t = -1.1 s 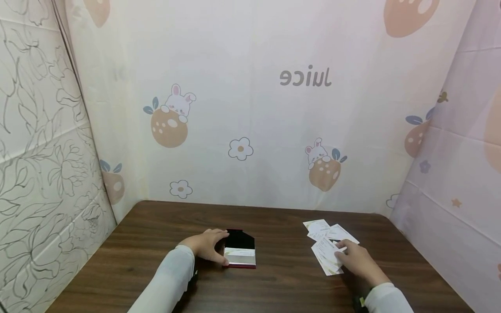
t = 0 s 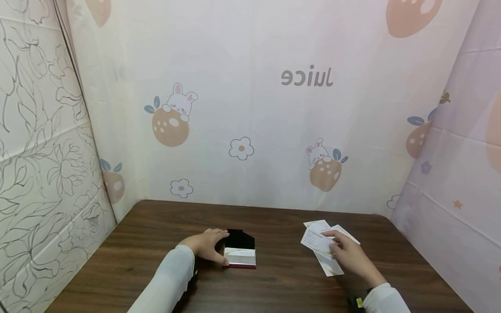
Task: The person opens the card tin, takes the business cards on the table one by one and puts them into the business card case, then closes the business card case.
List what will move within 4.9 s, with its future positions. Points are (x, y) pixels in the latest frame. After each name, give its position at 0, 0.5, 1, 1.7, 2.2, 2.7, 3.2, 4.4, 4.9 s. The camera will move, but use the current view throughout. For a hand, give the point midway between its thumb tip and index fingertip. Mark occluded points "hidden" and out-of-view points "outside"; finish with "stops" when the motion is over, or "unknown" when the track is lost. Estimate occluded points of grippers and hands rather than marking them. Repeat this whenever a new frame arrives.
white business card: (318, 242) (297, 236) (268, 232) (243, 239) (241, 242) (240, 245) (240, 249) stops
right hand: (335, 241) (314, 233) (283, 228) (257, 234) (254, 237) (255, 239) (254, 245) (254, 250) (253, 252)

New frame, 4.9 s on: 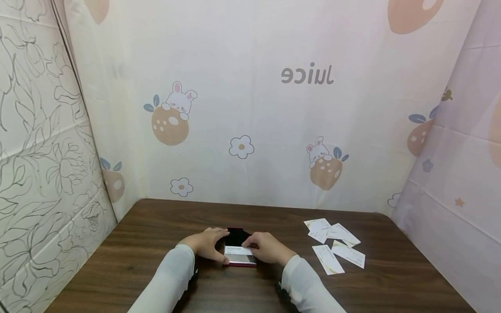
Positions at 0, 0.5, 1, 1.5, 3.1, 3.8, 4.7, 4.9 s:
right hand: (253, 251) (254, 252) (255, 249) (275, 246) unknown

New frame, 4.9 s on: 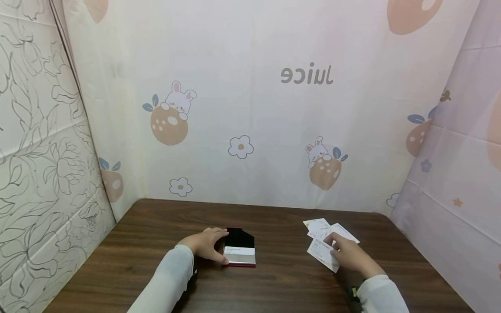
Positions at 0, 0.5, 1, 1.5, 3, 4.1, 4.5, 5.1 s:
white business card: (324, 255) (319, 248) (308, 243) (291, 242) (239, 245) (239, 250) stops
right hand: (337, 249) (332, 243) (323, 238) (306, 237) (254, 238) (254, 251) stops

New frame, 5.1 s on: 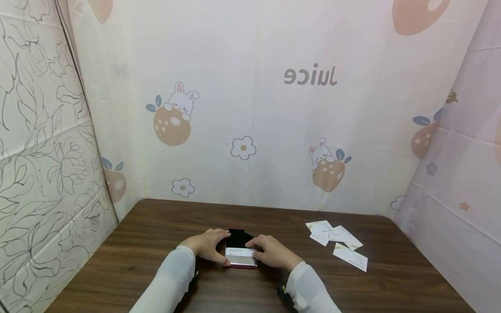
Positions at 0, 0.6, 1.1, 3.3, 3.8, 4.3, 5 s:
right hand: (257, 253) (259, 252) (279, 246) unknown

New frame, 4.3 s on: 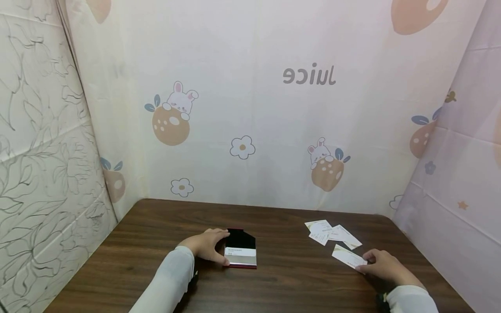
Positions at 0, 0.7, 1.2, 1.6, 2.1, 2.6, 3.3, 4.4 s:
white business card: (348, 257) (349, 259) (351, 259) (347, 256) (342, 253) (321, 247) (275, 241) (242, 247)

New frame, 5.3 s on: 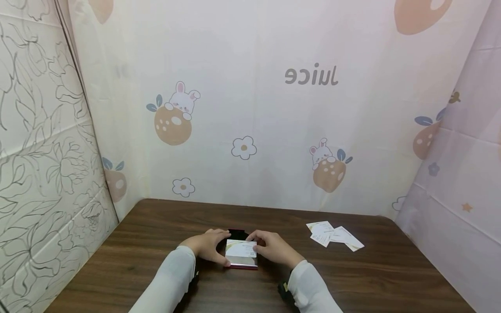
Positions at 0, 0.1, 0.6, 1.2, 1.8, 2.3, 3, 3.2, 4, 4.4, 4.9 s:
right hand: (258, 246) (258, 247) (257, 250) (256, 252) (256, 255) (256, 255) (275, 235) (291, 228) (326, 223) (327, 228) (328, 228)

